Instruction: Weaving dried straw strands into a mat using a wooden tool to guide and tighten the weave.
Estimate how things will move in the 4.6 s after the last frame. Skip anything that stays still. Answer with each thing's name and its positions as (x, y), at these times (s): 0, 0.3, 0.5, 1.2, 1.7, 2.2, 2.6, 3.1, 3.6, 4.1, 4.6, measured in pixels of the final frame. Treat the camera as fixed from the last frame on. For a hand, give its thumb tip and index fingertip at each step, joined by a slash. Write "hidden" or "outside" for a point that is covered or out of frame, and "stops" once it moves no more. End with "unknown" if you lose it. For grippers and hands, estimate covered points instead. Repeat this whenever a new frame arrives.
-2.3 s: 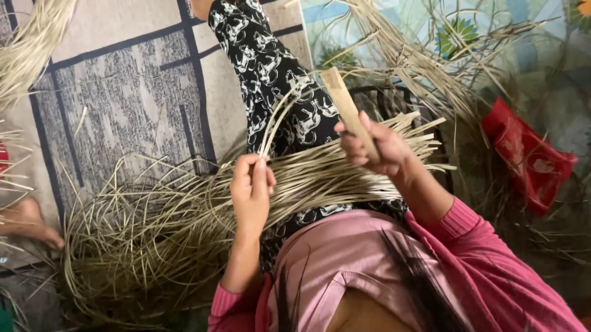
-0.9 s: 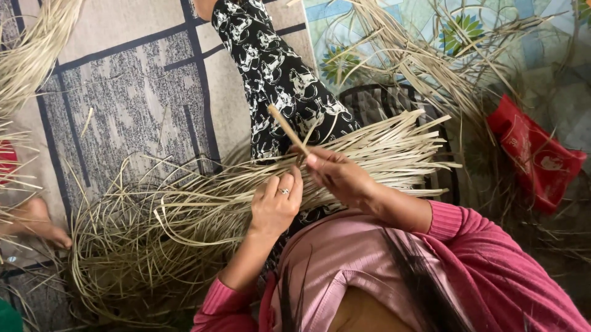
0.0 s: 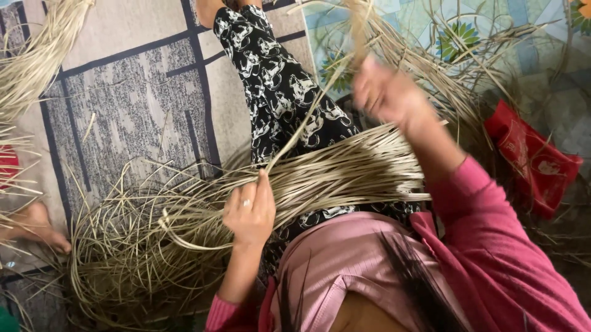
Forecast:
flat wooden stick tool: (359, 41) (300, 143) (291, 151) (294, 144) (284, 156) (280, 165) (297, 132) (366, 39) (333, 84) (323, 113) (326, 102)
pair of dried straw strands: (282, 152) (287, 155) (292, 160) (276, 165) (287, 164) (289, 166) (294, 166) (317, 146) (299, 131) (321, 140) (298, 135)
left hand: (263, 172)/(263, 171) (281, 162)/(281, 159) (286, 167)/(288, 165) (269, 175)/(271, 174) (286, 178)/(280, 166) (285, 171)/(280, 169) (283, 191)/(278, 194) (268, 227)/(260, 225) (262, 160)/(240, 144) (315, 155)/(320, 164) (296, 157)/(311, 163)
right hand: (370, 55)/(358, 59) (314, 150)/(307, 174) (305, 160)/(293, 166) (317, 156)/(314, 178) (298, 165)/(282, 159) (294, 178)/(279, 170) (306, 153)/(298, 147) (375, 69)/(372, 52) (347, 95)/(339, 102) (342, 129)/(328, 132) (344, 128)/(328, 121)

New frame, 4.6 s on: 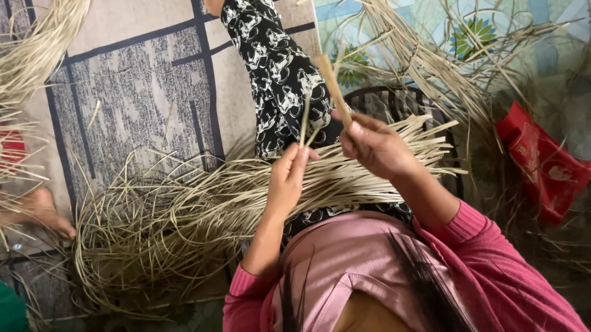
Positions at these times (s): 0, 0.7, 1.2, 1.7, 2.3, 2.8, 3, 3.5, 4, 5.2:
flat wooden stick tool: (337, 97) (343, 87) (386, 39) (312, 104) (288, 147) (407, 21) (417, 41) (301, 137) (306, 125) (304, 138)
pair of dried straw strands: (306, 129) (324, 135) (281, 132) (305, 138) (292, 144) (332, 132) (298, 139) (312, 148) (310, 157) (309, 141)
left hand: (303, 152)/(318, 159) (315, 166)/(320, 173) (276, 153)/(285, 156) (300, 158)/(305, 163) (296, 159)/(300, 163) (292, 188)/(297, 188) (269, 171)/(280, 177) (300, 174)/(305, 177) (299, 187)/(304, 189) (301, 167)/(307, 178)
right hand: (353, 124)/(337, 117) (345, 108)/(345, 88) (393, 87)/(389, 98) (335, 127)/(333, 136) (300, 163)/(292, 148) (404, 35)/(411, 14) (401, 38)/(422, 24) (320, 156)/(305, 159) (315, 146)/(315, 151) (326, 156)/(300, 150)

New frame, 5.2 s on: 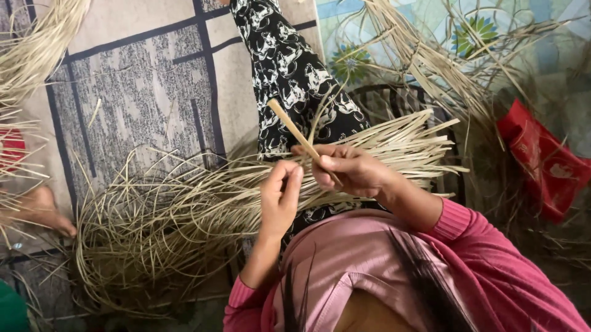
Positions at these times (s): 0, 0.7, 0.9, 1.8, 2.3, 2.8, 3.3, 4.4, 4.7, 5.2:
flat wooden stick tool: (302, 140) (295, 124) (313, 103) (298, 123) (313, 112) (348, 78) (371, 49) (297, 132) (345, 79) (426, 52)
pair of dried straw strands: (307, 143) (304, 160) (310, 153) (304, 143) (316, 155) (323, 152) (313, 146) (305, 152) (316, 147) (262, 144)
left hand: (300, 169)/(305, 179) (296, 182)/(306, 186) (290, 193)/(299, 197) (307, 153)/(308, 145) (312, 168)/(313, 173) (297, 199)/(300, 202) (257, 209)/(260, 210) (299, 169)/(303, 176) (285, 190)/(288, 196) (244, 177)/(245, 174)
right hand: (325, 158)/(299, 152) (314, 144)/(307, 145) (329, 123)/(316, 122) (313, 146)/(307, 131) (326, 134)/(312, 126) (355, 103)/(343, 93) (379, 77)/(368, 68) (318, 153)/(307, 143) (360, 99)/(351, 89) (432, 52)/(421, 47)

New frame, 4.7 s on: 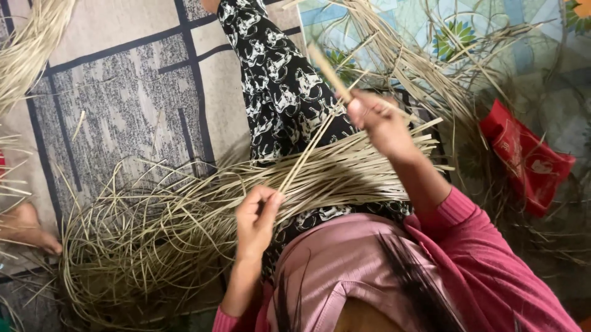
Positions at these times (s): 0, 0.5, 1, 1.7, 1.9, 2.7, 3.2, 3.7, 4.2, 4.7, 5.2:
flat wooden stick tool: (336, 81) (415, 54) (296, 147) (406, 60) (351, 125) (291, 175) (353, 75) (307, 172) (310, 123) (386, 51) (367, 102)
pair of dried straw strands: (309, 149) (254, 148) (307, 154) (280, 146) (290, 139) (295, 185) (298, 157) (279, 152) (290, 168) (279, 160) (198, 183)
left hand: (279, 194)/(283, 200) (237, 182)/(239, 179) (302, 168)/(307, 175) (265, 172)/(271, 171) (276, 158)/(283, 163) (294, 168)/(295, 176) (279, 186)/(272, 194) (266, 166)/(272, 174) (276, 196)/(283, 195) (193, 236)/(196, 227) (196, 203)/(178, 189)
right hand: (351, 101)/(342, 92) (420, 53)/(409, 49) (316, 160)/(313, 168) (415, 71)/(405, 89) (367, 154)/(379, 163) (310, 182)/(293, 164) (365, 95)/(352, 83) (332, 169)/(308, 156) (329, 139)/(312, 138) (392, 79)/(387, 66) (372, 120)/(361, 123)

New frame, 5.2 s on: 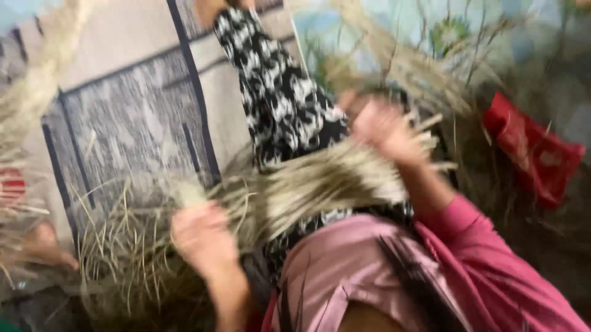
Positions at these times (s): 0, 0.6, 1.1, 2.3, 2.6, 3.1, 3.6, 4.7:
flat wooden stick tool: (356, 100) (290, 164) (289, 180) (384, 41) (481, 34) (369, 71) (326, 113) (289, 156)
pair of dried straw strands: (194, 189) (288, 143) (247, 160) (273, 179) (210, 200) (244, 150) (252, 140) (289, 182)
left hand: (192, 209)/(175, 195) (273, 179)/(272, 169) (243, 173)/(242, 163) (242, 221)/(257, 224) (155, 252)/(161, 251) (245, 167)/(258, 163) (259, 160)/(270, 150) (292, 193)/(296, 195)
right hand: (361, 117)/(351, 121) (308, 178)/(289, 146) (308, 189)/(296, 179) (387, 66)/(376, 53) (468, 40)/(460, 34) (370, 89)/(360, 78) (331, 139)/(325, 139) (309, 161)/(325, 187)

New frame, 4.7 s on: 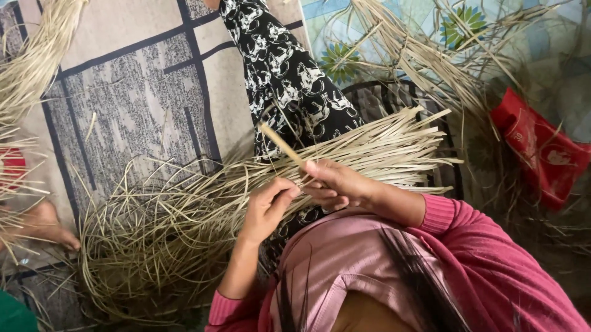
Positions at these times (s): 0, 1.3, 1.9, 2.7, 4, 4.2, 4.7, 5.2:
flat wooden stick tool: (291, 153) (294, 132) (348, 86) (281, 167) (261, 194) (250, 124) (349, 23) (288, 85)
pair of dried straw strands: (291, 180) (265, 167) (280, 140) (219, 140) (123, 195) (232, 241) (218, 195) (291, 130)
left hand: (294, 190)/(298, 193) (287, 159)/(289, 156) (215, 172)/(217, 167) (231, 159)/(237, 166) (148, 193)/(142, 186) (166, 227)/(159, 229) (67, 313)/(64, 312) (166, 214)/(158, 197)
right hand: (312, 159)/(327, 185) (304, 138)/(312, 161) (361, 92)/(364, 124) (297, 183)/(300, 187) (292, 212)/(270, 206) (297, 113)/(278, 154) (357, 48)/(345, 74) (287, 111)/(286, 119)

